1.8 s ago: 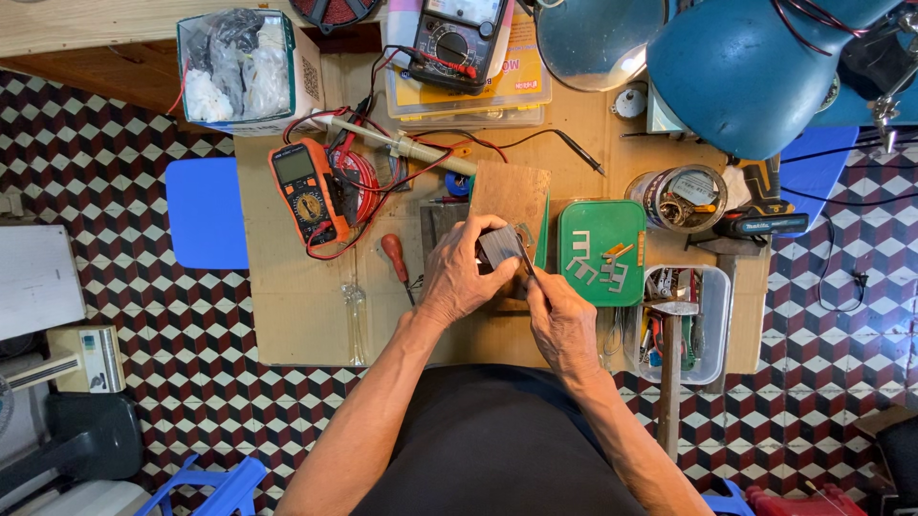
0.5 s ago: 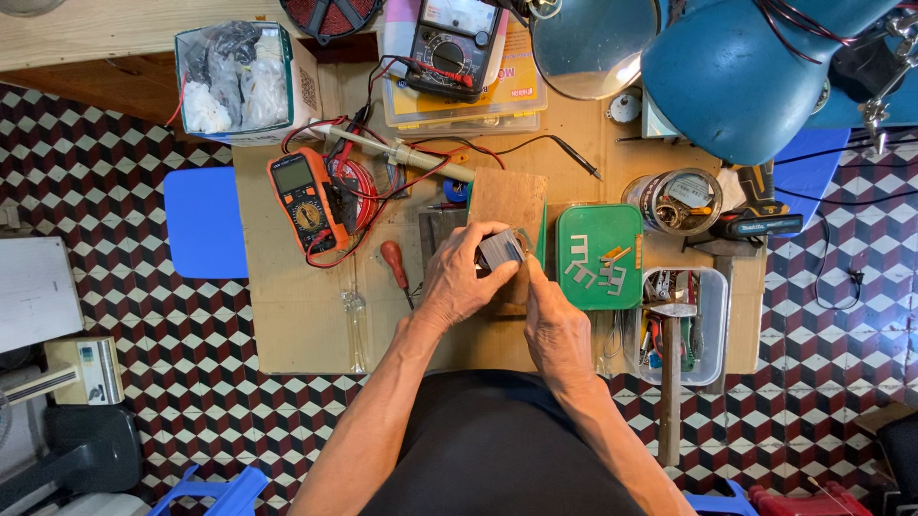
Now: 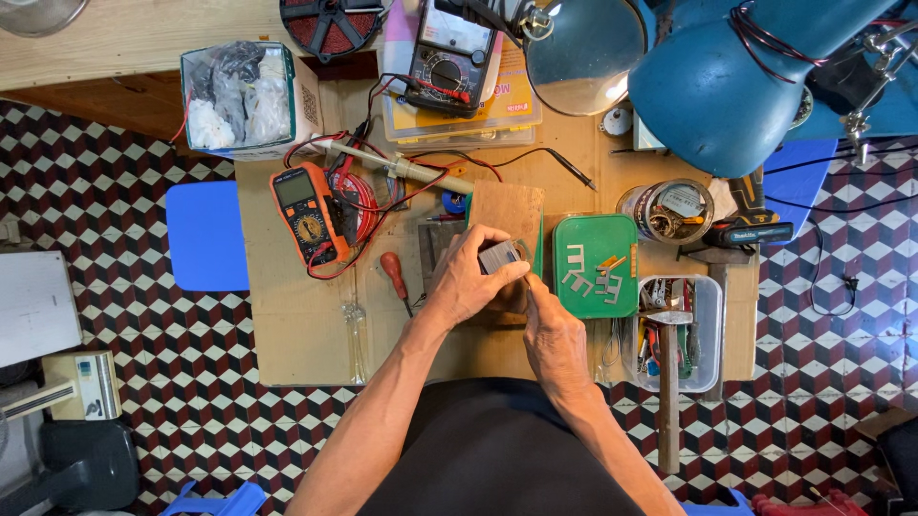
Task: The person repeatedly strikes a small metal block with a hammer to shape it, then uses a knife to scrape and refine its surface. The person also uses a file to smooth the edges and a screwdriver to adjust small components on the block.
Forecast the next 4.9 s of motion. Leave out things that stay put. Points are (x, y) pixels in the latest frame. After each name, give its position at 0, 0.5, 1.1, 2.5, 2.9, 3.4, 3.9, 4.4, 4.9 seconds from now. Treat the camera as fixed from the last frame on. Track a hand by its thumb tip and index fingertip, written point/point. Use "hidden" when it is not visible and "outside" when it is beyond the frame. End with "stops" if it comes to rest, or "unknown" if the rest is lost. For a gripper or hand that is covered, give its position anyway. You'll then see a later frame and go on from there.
knife with orange handle: (526, 280) (525, 282) (532, 282) (532, 279) (551, 325) stops
large hammer with dark wooden handle: (720, 294) (720, 294) (720, 294) (720, 294) (720, 294) (720, 294) (720, 294) (711, 299) (772, 326)
thin E-shaped metal plate: (575, 258) (575, 258) (581, 254) (593, 251) (570, 290) (573, 377) (592, 453) (520, 428) (455, 372)
left hand: (526, 267)/(504, 242) (523, 262)/(504, 237) (577, 248)/(589, 239) (587, 250)/(590, 241) (552, 288)/(551, 274) (557, 392)/(571, 366) (596, 434)/(598, 434) (541, 433)/(540, 435) (465, 375)/(472, 377)
right hand: (532, 298)/(530, 271) (529, 291)/(526, 281) (528, 302)/(530, 300) (523, 298)/(531, 294) (572, 314)/(600, 282) (585, 390)/(572, 382) (754, 380)/(746, 376) (707, 321)/(720, 313) (762, 359)/(786, 346)

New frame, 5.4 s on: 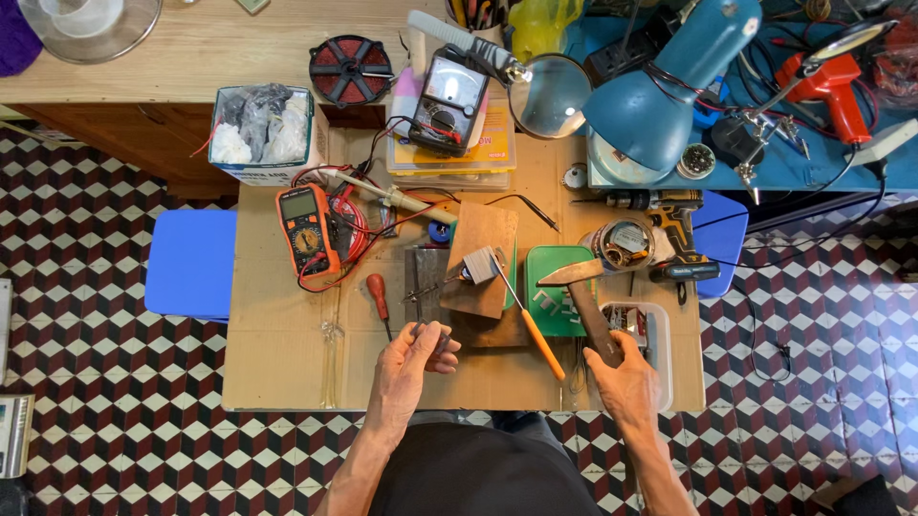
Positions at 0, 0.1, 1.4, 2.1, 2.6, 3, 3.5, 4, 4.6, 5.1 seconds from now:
large hammer with dark wooden handle: (592, 318) (593, 309) (532, 266) (542, 277) stops
pointed hammer with wooden handle: (625, 347) (625, 347) (625, 347) (644, 388) (659, 376) (552, 222) (538, 237) (537, 237) (543, 246) (542, 250)
thin E-shaped metal plate: (429, 335) (421, 335) (473, 238) stops
left hand: (430, 329)/(446, 338) (421, 327)/(437, 337) (470, 239)/(466, 233) (474, 241)/(468, 240) stops
right hand: (587, 350)/(612, 331) (587, 342)/(610, 322) (539, 276)/(537, 238) (634, 398)/(654, 397) (646, 381)/(652, 387) (542, 252)/(544, 226) (521, 255)/(522, 233) stops

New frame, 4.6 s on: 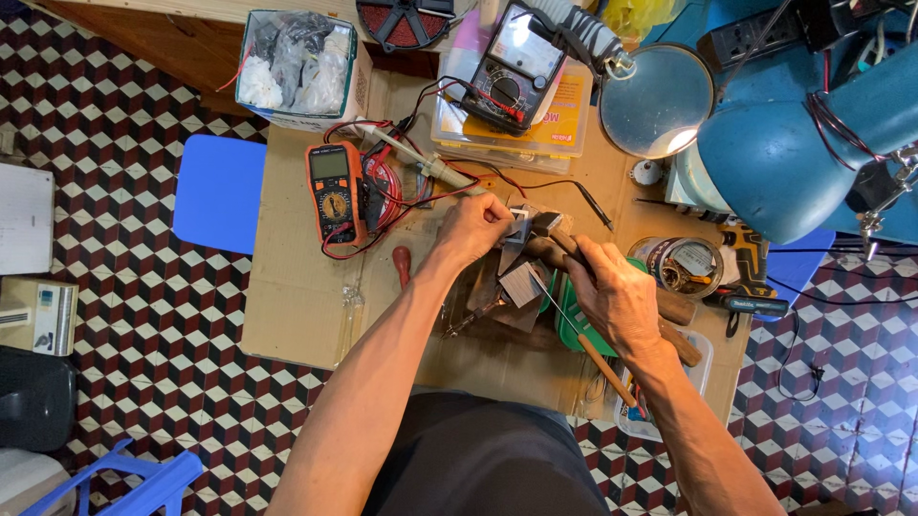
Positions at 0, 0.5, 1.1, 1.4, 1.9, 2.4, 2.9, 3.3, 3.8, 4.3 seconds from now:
large hammer with dark wooden handle: (582, 271) (582, 271) (582, 271) (582, 271) (582, 271) (582, 271) (582, 271) (578, 265) (674, 358) (716, 379)
pointed hammer with wooden handle: (602, 280) (599, 279) (595, 275) (592, 282) (631, 317) (720, 465) (659, 401) stops
thin E-shaped metal plate: (518, 224) (517, 225) (515, 225) (517, 224) (515, 228) (521, 223) (511, 225) (485, 237) (505, 269) (533, 298)
left hand: (512, 228)/(506, 222) (511, 227)/(506, 222) (512, 228)/(505, 224) (511, 228)/(506, 224) (516, 226)/(508, 224) (523, 224)/(516, 222) (513, 227)/(504, 224) (482, 239)/(476, 239) (500, 277)/(496, 270) (522, 295)/(524, 291)
right hand: (570, 262)/(578, 241) (571, 265)/(583, 242) (563, 257)/(572, 235) (562, 264)/(572, 243) (607, 301)/(614, 276) (708, 448)/(735, 454) (682, 363)/(702, 350) (577, 289)/(585, 253) (683, 399)/(715, 381) (711, 400)/(734, 396)

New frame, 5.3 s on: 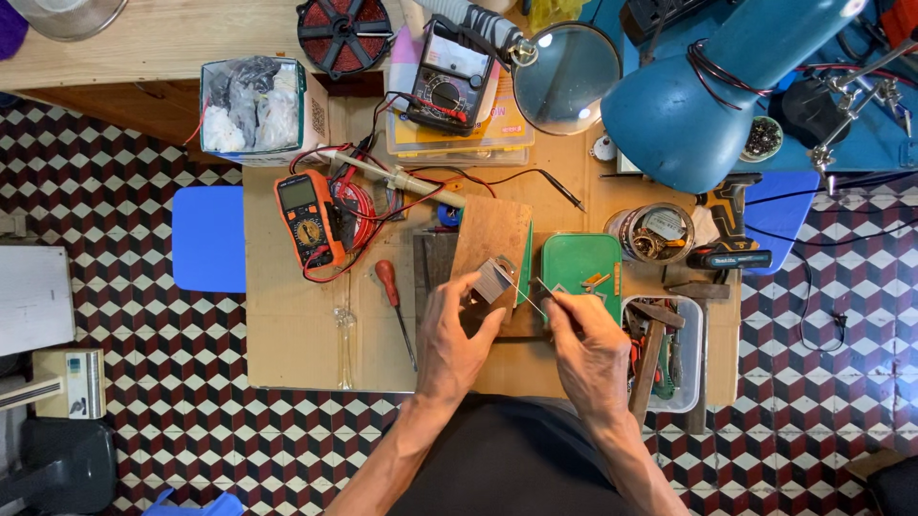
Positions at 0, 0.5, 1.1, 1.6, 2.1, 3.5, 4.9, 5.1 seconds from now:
knife with orange handle: (545, 315) hidden hidden hidden hidden hidden (533, 295) (535, 298)
thin E-shaped metal plate: (545, 290) (506, 255) (506, 256) (504, 255) (504, 255) (505, 255) hidden hidden
left hand: (501, 314)/(474, 277) (499, 291)/(489, 255) (506, 290)/(493, 252) stops
right hand: (549, 309)/(547, 296) (514, 269)/(516, 258) (508, 265)/(513, 260) (509, 264)/(512, 258) (508, 265)/(511, 259) (508, 265)/(512, 259) (540, 307)/(539, 298) (541, 314)/(538, 307)

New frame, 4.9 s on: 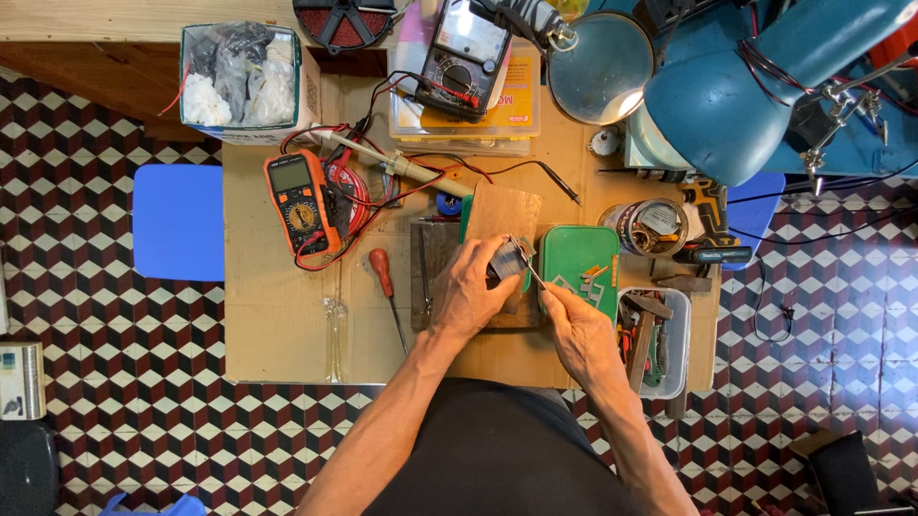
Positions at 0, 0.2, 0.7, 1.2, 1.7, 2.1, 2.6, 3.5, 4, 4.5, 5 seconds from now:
knife with orange handle: (542, 285) (542, 289) (532, 287) (531, 285) (527, 274) (527, 273) (529, 276) stops
left hand: (515, 277)/(503, 239) (515, 277)/(504, 237) (512, 277)/(503, 239) (515, 281)/(509, 240) (512, 280)/(503, 240) (514, 283)/(505, 241) (496, 257)/(503, 244) (527, 244)/(511, 249) (514, 236)/(508, 246) (515, 274)/(505, 243) (515, 281)/(522, 245)
right hand: (548, 298)/(544, 288) (547, 304)/(542, 297) (542, 300)/(531, 288) (540, 299)/(530, 284) (536, 295)/(527, 275) (535, 296)/(527, 274) (533, 297)/(531, 273) (533, 297)/(532, 284) stops

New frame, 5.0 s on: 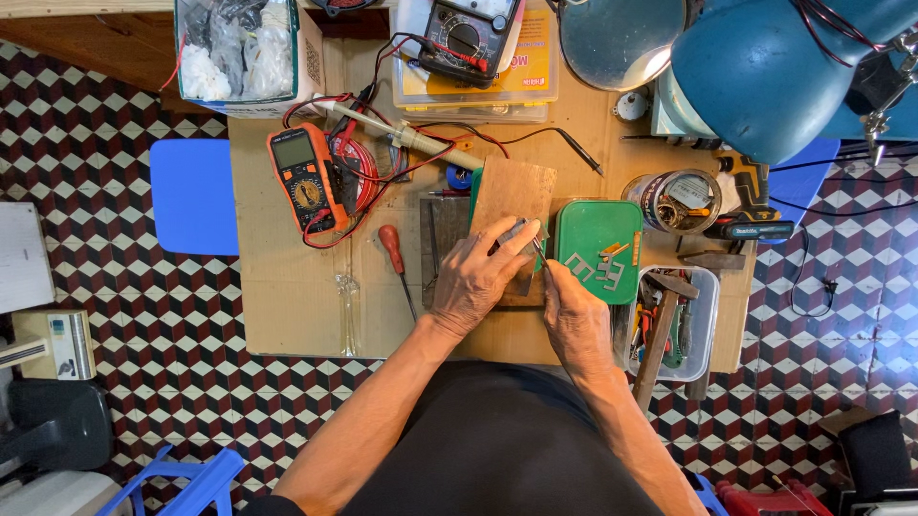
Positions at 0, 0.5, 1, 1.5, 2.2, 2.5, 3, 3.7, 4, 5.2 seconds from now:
knife with orange handle: (544, 261) (545, 263) (541, 256) (536, 253) (536, 254) (541, 255) (540, 257) (591, 268) (596, 246) (589, 269)
left hand: (527, 262)/(535, 224) (531, 256)/(511, 201) (550, 251)/(520, 215) (546, 253)/(518, 217) (548, 254)/(520, 216) (548, 255)/(521, 217) (548, 256)/(522, 220) (545, 259)/(522, 220) (544, 262)/(520, 221) (544, 268)/(523, 228)
right hand: (547, 276)/(546, 263) (548, 278)/(547, 265) (546, 280)/(546, 267) (546, 280)/(547, 261) (548, 281)/(550, 258) (548, 286)/(551, 257) (550, 290)/(551, 262) (593, 286)/(601, 261) (594, 254)/(609, 230) (653, 331)/(683, 321)

